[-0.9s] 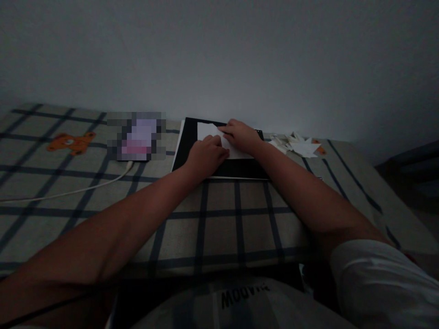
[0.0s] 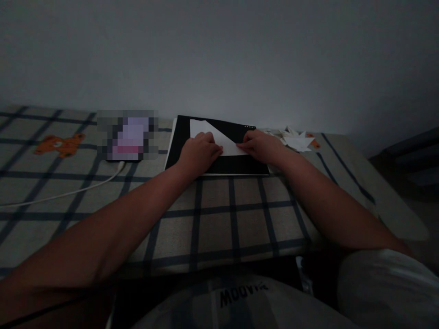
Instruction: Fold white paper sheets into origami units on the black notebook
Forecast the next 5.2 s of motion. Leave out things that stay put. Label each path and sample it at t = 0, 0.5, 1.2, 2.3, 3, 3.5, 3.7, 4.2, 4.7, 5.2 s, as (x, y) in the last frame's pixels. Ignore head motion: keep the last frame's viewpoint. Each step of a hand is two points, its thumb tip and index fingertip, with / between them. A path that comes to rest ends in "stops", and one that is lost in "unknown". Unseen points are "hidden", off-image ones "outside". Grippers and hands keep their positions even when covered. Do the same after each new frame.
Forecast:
white folded paper sheet: (218, 140) (218, 140) (217, 141) (216, 140) (216, 138) (214, 137) (214, 137) (214, 138) (220, 144) (224, 150)
left hand: (221, 149)/(217, 153) (220, 148)/(215, 152) (214, 152)/(218, 152) (208, 148)/(214, 147) (212, 153)/(216, 147) (216, 175)/(225, 154) (214, 174)/(224, 157) (213, 174)/(225, 159) (220, 168)/(221, 162) (220, 173)/(221, 170)
right hand: (240, 147)/(240, 149) (255, 156)/(255, 158) (241, 158)/(231, 155) (240, 162)/(230, 161) (229, 175)/(218, 159) (234, 175)/(221, 157) (235, 174)/(220, 159) (233, 175)/(222, 159) (234, 165)/(224, 159) (236, 158)/(231, 153)

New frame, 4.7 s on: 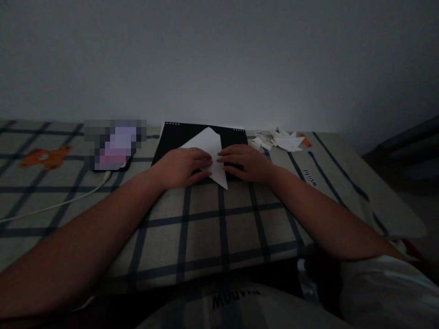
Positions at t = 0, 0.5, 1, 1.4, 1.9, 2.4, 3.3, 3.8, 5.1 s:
white folded paper sheet: (209, 149) (213, 155) (216, 152) (217, 151) (219, 147) (212, 150) (212, 156) (211, 151) (221, 154)
left hand: (210, 172)/(212, 167) (210, 178)/(212, 174) (209, 180)/(211, 179) (208, 178)/(209, 180) (209, 172)/(208, 173) (195, 161)/(204, 156) (205, 159)/(208, 149) (213, 172)/(221, 164) (211, 169)/(219, 164)
right hand: (223, 169)/(215, 164) (226, 161)/(222, 156) (230, 153)/(230, 137) (234, 151)/(231, 135) (237, 147)/(239, 149) (238, 155)/(231, 155) (226, 154)/(225, 157) (225, 156)/(226, 158) (226, 175)/(221, 170)

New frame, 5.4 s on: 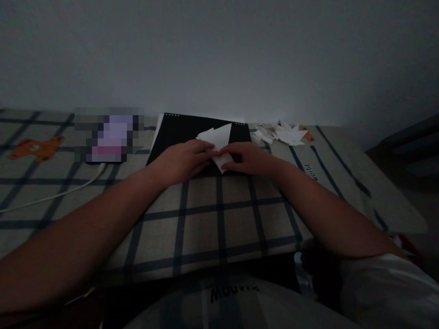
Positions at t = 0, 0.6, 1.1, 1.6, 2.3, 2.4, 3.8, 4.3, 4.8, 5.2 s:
left hand: (207, 163)/(216, 155) (210, 161)/(212, 155) (208, 157)/(213, 154) (207, 157)/(212, 146) (208, 155)/(212, 146) (207, 155)/(211, 145) (205, 157)/(209, 147) (206, 154)/(209, 147) (206, 157)/(210, 149) (205, 154)/(210, 148)
right hand: (222, 168)/(214, 158) (223, 155)/(216, 149) (223, 160)/(216, 155) (220, 162)/(211, 152) (216, 170)/(207, 167) (216, 169)/(207, 165) (217, 168)/(207, 158) stops

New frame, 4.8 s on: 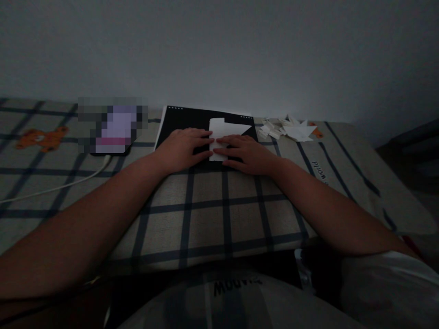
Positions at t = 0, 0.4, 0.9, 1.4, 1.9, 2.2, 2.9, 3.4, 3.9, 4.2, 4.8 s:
left hand: (211, 152)/(215, 143) (210, 148)/(215, 142) (211, 150)/(215, 139) (212, 158)/(215, 137) stops
right hand: (222, 163)/(212, 152) (222, 163)/(209, 150) (223, 163)/(212, 152) (223, 163)/(212, 154) (224, 163)/(213, 154) (225, 162)/(213, 154) (224, 161)/(214, 155) (224, 161)/(214, 155) (224, 161)/(215, 155) (226, 160)/(219, 157) (225, 159)/(219, 159)

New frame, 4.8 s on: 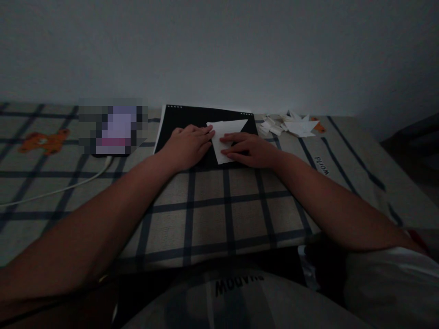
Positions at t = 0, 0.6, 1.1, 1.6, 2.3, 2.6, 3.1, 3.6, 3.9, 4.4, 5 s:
left hand: (209, 143)/(215, 133) (215, 142)/(216, 134) (223, 160)/(219, 130) (219, 152)/(218, 131) (217, 149)/(219, 132) (214, 145)/(217, 134) (212, 137)/(215, 128) (214, 149)/(213, 150) (213, 147)/(213, 148) (209, 144)/(215, 143) (208, 140)/(214, 128)
right hand: (226, 157)/(219, 157) (226, 156)/(220, 156) (227, 156)/(220, 156) (227, 156)/(219, 156) (228, 153)/(219, 149) (228, 152)/(217, 148) (228, 153)/(215, 149) (230, 155)/(218, 151) stops

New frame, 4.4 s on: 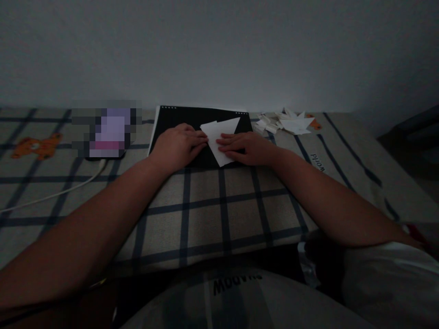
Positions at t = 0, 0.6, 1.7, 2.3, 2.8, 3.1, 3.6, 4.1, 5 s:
left hand: (204, 144)/(211, 143) (204, 140)/(209, 128) (205, 142)/(209, 129) (207, 149)/(209, 145) (215, 165)/(217, 166) (217, 174)/(219, 174) (213, 158)/(216, 148) (208, 143)/(209, 139) (206, 148)/(207, 150)
right hand: (227, 154)/(213, 152) (225, 153)/(214, 152) (225, 152)/(213, 151) (225, 153)/(213, 152) (224, 154)/(213, 153) (223, 162)/(213, 152) (227, 153)/(221, 155) (231, 130)/(227, 133) (239, 142)/(231, 143)

